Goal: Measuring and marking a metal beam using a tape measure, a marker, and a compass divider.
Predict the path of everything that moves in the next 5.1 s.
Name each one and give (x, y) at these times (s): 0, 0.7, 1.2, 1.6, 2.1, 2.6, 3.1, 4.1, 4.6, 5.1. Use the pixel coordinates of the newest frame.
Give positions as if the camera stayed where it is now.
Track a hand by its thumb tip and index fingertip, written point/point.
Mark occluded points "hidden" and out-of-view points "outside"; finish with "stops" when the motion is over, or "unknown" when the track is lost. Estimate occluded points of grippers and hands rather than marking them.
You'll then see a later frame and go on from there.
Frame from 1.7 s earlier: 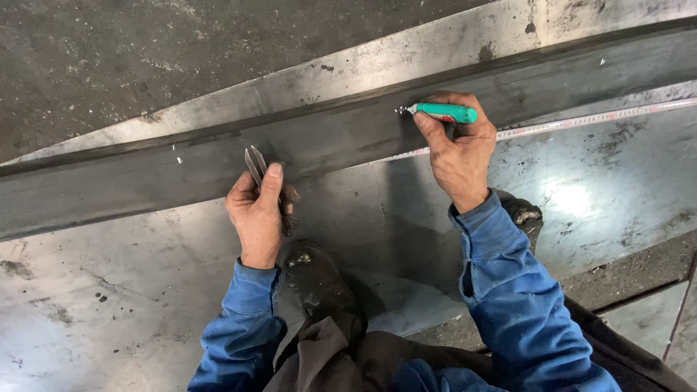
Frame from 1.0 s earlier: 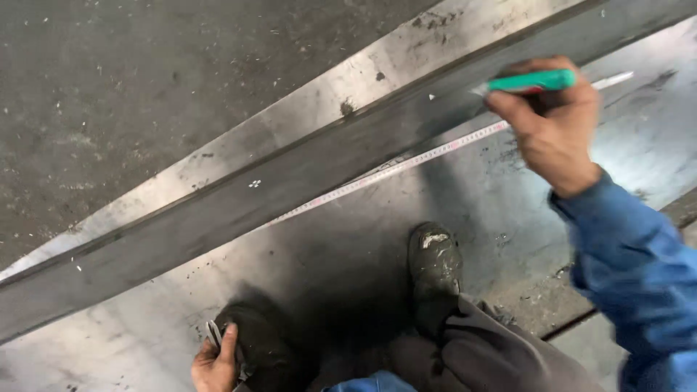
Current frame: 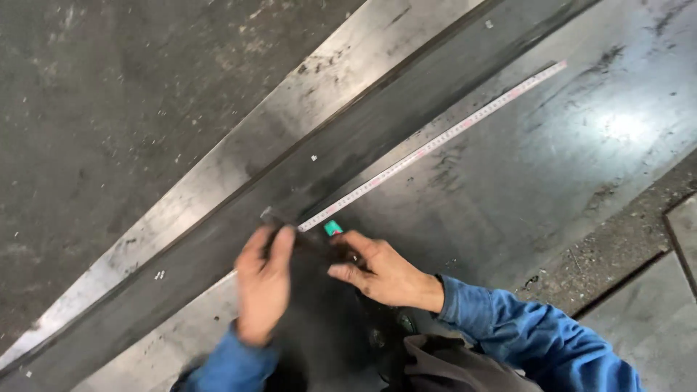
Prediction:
dark steel compass divider: (277, 226) (359, 177) (354, 173) (349, 167) (291, 166) (274, 165) (314, 162) (265, 181) (288, 157) (319, 217)
left hand: (288, 236)/(291, 227) (330, 176)/(341, 163) (329, 176)/(341, 162) (327, 175)/(341, 164) (338, 177)/(348, 165) (333, 174)/(348, 161) (307, 163)/(333, 158) (294, 184)/(322, 186) (300, 183)/(327, 181) (311, 205)/(329, 201)
right hand: (335, 272)/(333, 247) (374, 192)/(382, 188) (367, 184)/(375, 181) (364, 171)/(369, 173) (313, 155)/(322, 152) (295, 157)/(291, 160) (326, 169)/(333, 168) (267, 196)/(286, 193) (296, 136)/(280, 129) (335, 229)/(345, 203)

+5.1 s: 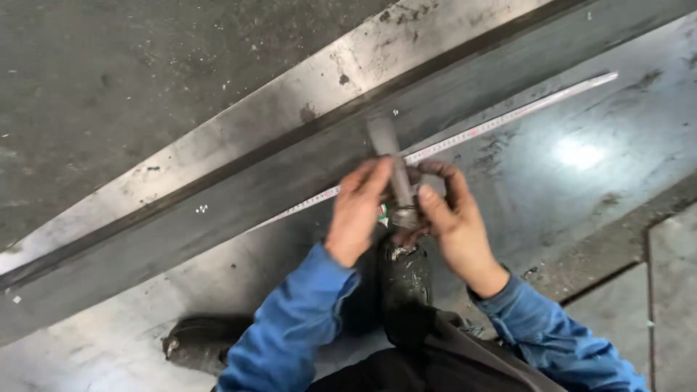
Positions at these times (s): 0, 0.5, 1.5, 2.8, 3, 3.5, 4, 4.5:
green marker pen: (383, 215) (397, 187) (441, 99) (439, 102) (430, 104) (428, 103) (450, 90) (415, 235)
dark steel compass divider: (396, 174) (258, 119) (253, 114) stops
left hand: (393, 160)/(397, 161) (271, 124)/(250, 128) (259, 118)/(238, 118) (257, 119)/(238, 115) (257, 117)/(238, 113) (257, 117)/(238, 114) (258, 117)/(239, 111) (268, 120)/(247, 134)
right hand: (427, 186)/(426, 165) (375, 217)/(382, 195) (428, 107)/(439, 90) (425, 111)/(436, 94) (416, 113)/(429, 95) (415, 111)/(426, 92) (443, 95)/(453, 76) (409, 249)/(410, 233)

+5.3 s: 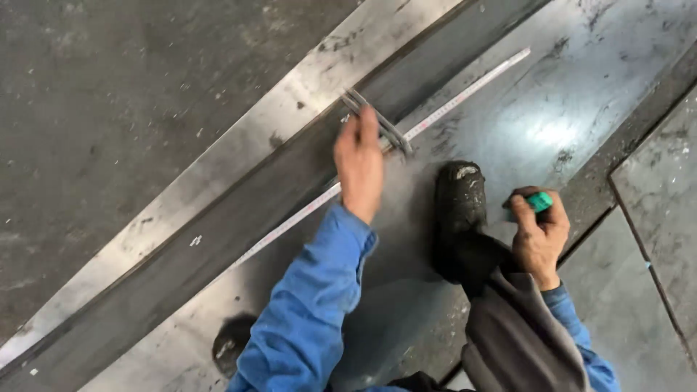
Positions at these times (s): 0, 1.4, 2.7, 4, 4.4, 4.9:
green marker pen: (530, 205) (449, 147) stops
dark steel compass divider: (378, 123) (542, 36) (533, 6) outside outside (523, 2)
left hand: (366, 113)/(379, 135) (502, 29)/(501, 37) (496, 19)/(503, 19) (497, 24)/(503, 25) (502, 2)/(522, 6) (494, 11)/(507, 20)
right hand: (519, 202)/(522, 195) (562, 42)/(566, 26) (560, 0)/outside outside outside (552, 12)/(545, 1)

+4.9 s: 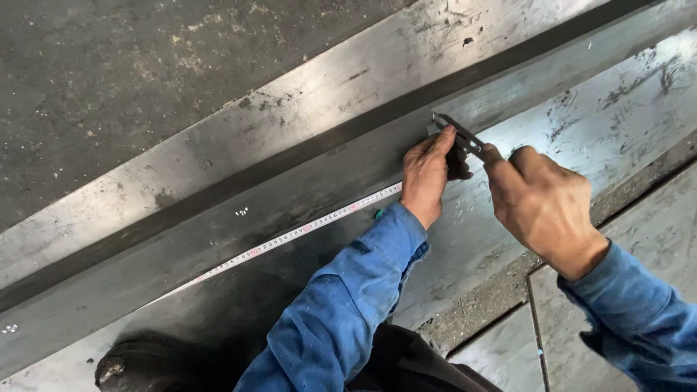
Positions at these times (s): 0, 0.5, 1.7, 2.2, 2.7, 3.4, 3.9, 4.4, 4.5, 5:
green marker pen: (380, 213) hidden (384, 216) (465, 113) (463, 116) (468, 116) (463, 117) (462, 116) (462, 116) (456, 120)
dark steel compass divider: (475, 145) (446, 141) (336, 111) (341, 114) stops
left hand: (448, 130)/(460, 144) (428, 134)/(441, 150) (344, 123)/(323, 121) stops
right hand: (500, 169)/(496, 156) (464, 184)/(476, 177) (407, 235)/(412, 222) (470, 121)/(498, 110) (465, 120)/(489, 109) (470, 121)/(496, 109) (463, 121)/(488, 109) (463, 119)/(486, 108) (462, 119)/(487, 108) (455, 124)/(479, 110)

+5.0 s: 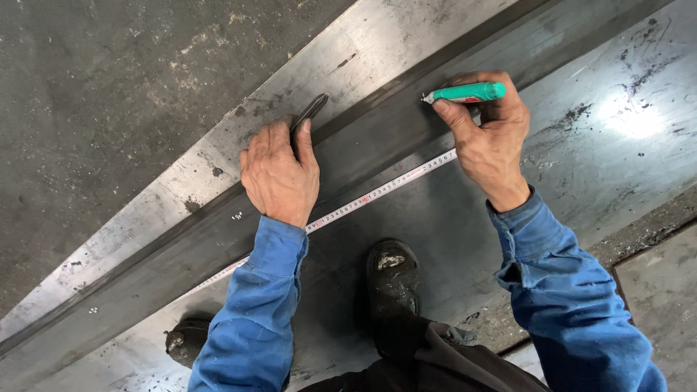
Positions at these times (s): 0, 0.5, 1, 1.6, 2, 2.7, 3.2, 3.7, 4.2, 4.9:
green marker pen: (465, 94) (462, 93) (479, 92) (396, 244) (419, 222) hidden hidden hidden hidden hidden
dark steel compass divider: (307, 115) (307, 115) (310, 112) (321, 120) (329, 124) (671, 103) outside outside outside outside
left hand: (305, 123)/(290, 124) (306, 122)/(289, 122) (313, 119)/(292, 127) (324, 126)/(306, 136) (332, 133)/(317, 129) (684, 73)/(639, 71) outside outside outside outside
right hand: (436, 107)/(458, 87) (434, 105)/(455, 87) (442, 104)/(466, 91) (393, 264)/(399, 254) (415, 219)/(427, 203) (674, 145)/(667, 134) outside outside outside outside

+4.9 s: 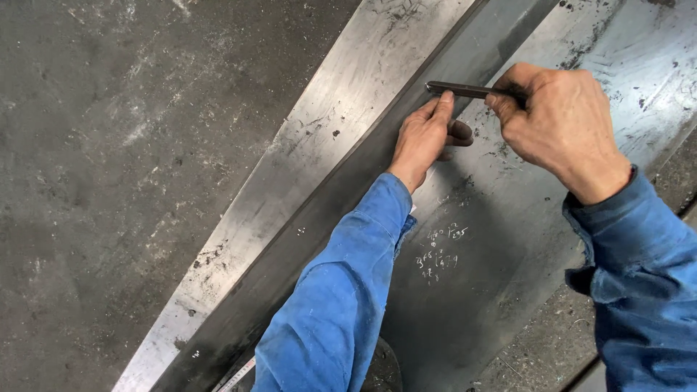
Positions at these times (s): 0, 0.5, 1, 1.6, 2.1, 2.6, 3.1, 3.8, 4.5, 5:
dark steel compass divider: (477, 93) (452, 71) (425, 82) (447, 70) (452, 72) (469, 90) (460, 82) (453, 74) (414, 78) hidden
left hand: (447, 95)/(460, 105) (451, 104)/(460, 120) (448, 108)/(457, 131) (450, 114)/(460, 130) (454, 126)/(453, 127) (456, 106)/(440, 83) (430, 107)/(424, 73) (398, 91)/(400, 77) (420, 86)/(424, 61) (417, 95)/(412, 98)
right hand: (506, 97)/(508, 98) (490, 60)/(475, 65) (454, 63)/(448, 59) (474, 59)/(469, 44) (492, 60)/(485, 56) (493, 86)/(499, 99) (489, 82)/(491, 72) (483, 60)/(484, 55) (448, 58)/(448, 59) (430, 65)/(426, 67)

